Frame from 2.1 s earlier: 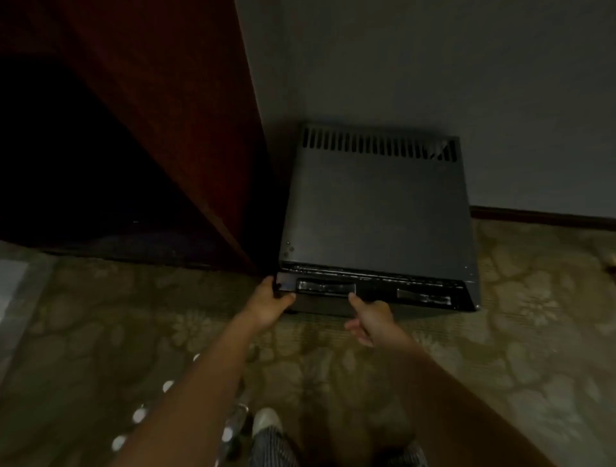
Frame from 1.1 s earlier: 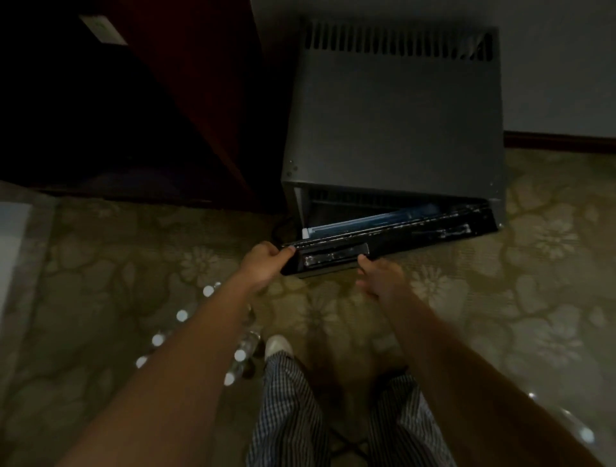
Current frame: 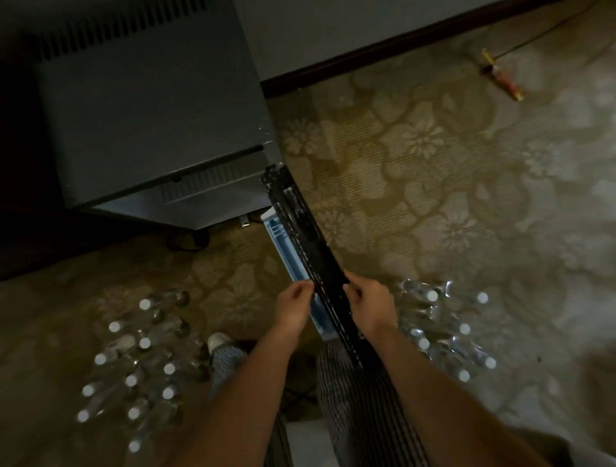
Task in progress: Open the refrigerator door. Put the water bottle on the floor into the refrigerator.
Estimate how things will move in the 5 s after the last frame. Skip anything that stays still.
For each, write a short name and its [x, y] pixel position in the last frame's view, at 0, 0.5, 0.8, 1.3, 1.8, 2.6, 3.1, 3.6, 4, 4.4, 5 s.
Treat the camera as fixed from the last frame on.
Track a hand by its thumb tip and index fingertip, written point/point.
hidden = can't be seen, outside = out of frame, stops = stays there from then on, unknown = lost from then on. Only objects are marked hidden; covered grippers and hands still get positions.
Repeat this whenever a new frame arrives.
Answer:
black mini fridge door: [313, 265] [364, 230] [388, 223] [295, 205] stops
clear water bottle with white cap: [185, 365] [185, 365] [185, 365] [185, 365] [185, 365] [185, 365] [185, 365] [180, 361] [177, 358] [158, 359] [157, 310]
left hand: [310, 284]/[320, 286] [380, 244]/[377, 238] [320, 243]/[324, 246] [198, 271]/[202, 278] [187, 247]/[191, 248] [133, 371]/[128, 358] [159, 393]/[154, 377] [171, 379]/[168, 364] [174, 376]/[162, 356] [163, 368]/[151, 350] [167, 313]/[151, 295]
right hand: [348, 284]/[340, 269] [400, 220]/[405, 218] [356, 218]/[366, 202] [205, 249]/[213, 250] [194, 231]/[201, 231] [143, 361]/[148, 347] [162, 384]/[158, 376] [170, 372]/[169, 366] [165, 366]/[164, 358] [129, 376]/[131, 360] [135, 329]/[133, 318]

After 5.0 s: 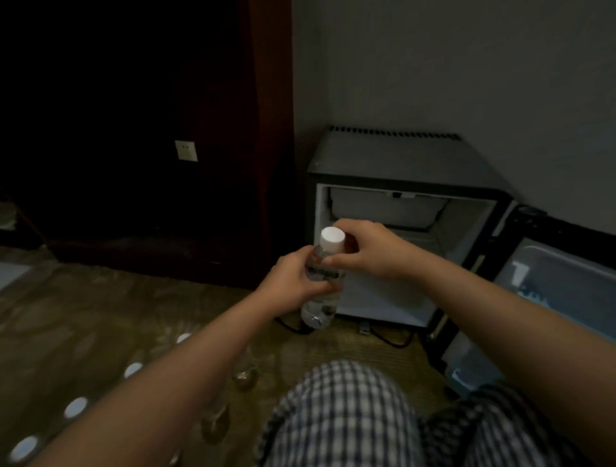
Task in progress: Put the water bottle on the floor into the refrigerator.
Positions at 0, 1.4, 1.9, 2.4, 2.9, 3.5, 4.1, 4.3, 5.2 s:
clear water bottle with white cap: [324, 279] [342, 267] [339, 255] [337, 244] stops
clear water bottle with white cap: outside outside outside outside outside outside outside outside [185, 391]
left hand: [341, 283]/[334, 256] [339, 282]/[333, 270] unknown
right hand: [317, 260]/[325, 247] [338, 263]/[341, 255] unknown

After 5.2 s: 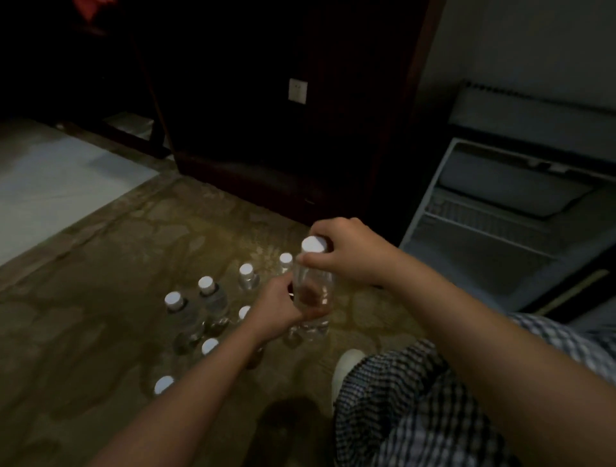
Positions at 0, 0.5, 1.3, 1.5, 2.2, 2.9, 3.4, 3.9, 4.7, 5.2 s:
clear water bottle with white cap: [314, 287] [465, 213] [474, 241] [458, 243] [437, 237] [433, 219] stops
left hand: [329, 308]/[323, 285] [461, 238]/[454, 216] [466, 259]/[456, 247] [450, 258]/[437, 263] [422, 253]/[421, 252] [424, 244]/[414, 237] [416, 256]/[416, 265] [384, 235]/[374, 240] [214, 350]/[214, 331] [206, 378]/[207, 343]
right hand: [293, 256]/[309, 253] [460, 183]/[463, 174] [461, 233]/[464, 229] [448, 239]/[450, 232] [426, 238]/[430, 231] [425, 219]/[440, 208] [426, 246]/[430, 256] [399, 240]/[397, 239] [259, 335]/[253, 309] [231, 363]/[224, 343]

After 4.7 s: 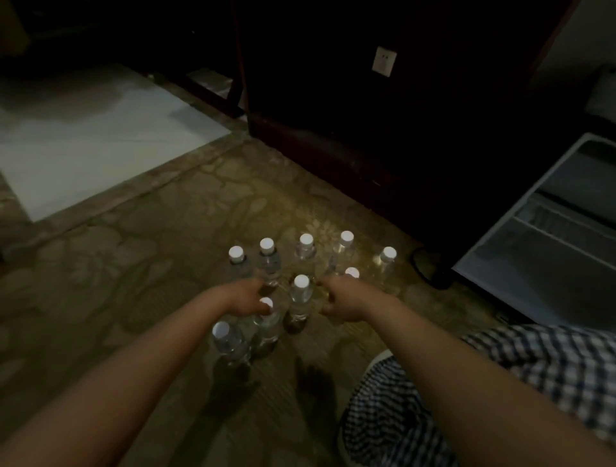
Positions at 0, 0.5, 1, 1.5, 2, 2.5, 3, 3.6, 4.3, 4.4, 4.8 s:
clear water bottle with white cap: [267, 322] [267, 322] [268, 326] [313, 336] [422, 294] [607, 263] outside [546, 271] [534, 260] [535, 259] [540, 247]
left hand: [271, 310]/[272, 292] [256, 333]/[259, 302] [266, 343]/[271, 313] [307, 353]/[313, 324] [433, 315]/[427, 284] outside/[613, 247] outside [540, 286]/[540, 272] [509, 270]/[505, 258] [512, 271]/[509, 257] [516, 269]/[511, 253]
right hand: [317, 307]/[313, 281] [282, 326]/[277, 306] [271, 327]/[270, 307] [308, 315]/[310, 306] [412, 252]/[439, 264] outside outside [538, 264]/[540, 260] [528, 250]/[530, 249] [528, 258]/[535, 249] [536, 245]/[552, 238]

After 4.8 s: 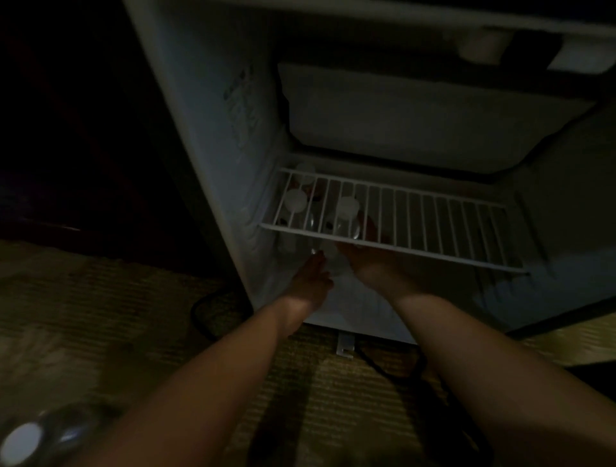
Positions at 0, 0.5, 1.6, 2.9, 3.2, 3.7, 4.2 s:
clear water bottle with white cap: [340, 239] [337, 216] [337, 206] stops
left hand: [327, 282]/[318, 252] [328, 260]/[320, 237] outside outside outside outside unknown
right hand: [336, 236]/[356, 209] [333, 223]/[347, 204] unknown

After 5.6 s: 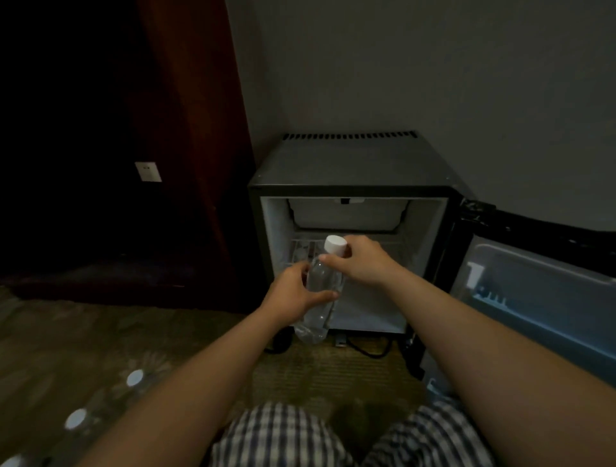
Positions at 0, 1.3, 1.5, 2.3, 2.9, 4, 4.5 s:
clear water bottle with white cap: [321, 291] [318, 285] [319, 283] [316, 269] [313, 265] [313, 265] hidden
left hand: [340, 293]/[319, 266] [329, 307]/[323, 289] [325, 304]/[320, 286] [315, 290]/[315, 290] [312, 289]/[313, 294] [118, 403]/[117, 398] outside
right hand: [316, 255]/[327, 255] [318, 289]/[322, 282] [317, 287]/[322, 280] [315, 270]/[324, 259] [322, 278]/[331, 269] [142, 377]/[152, 362] outside

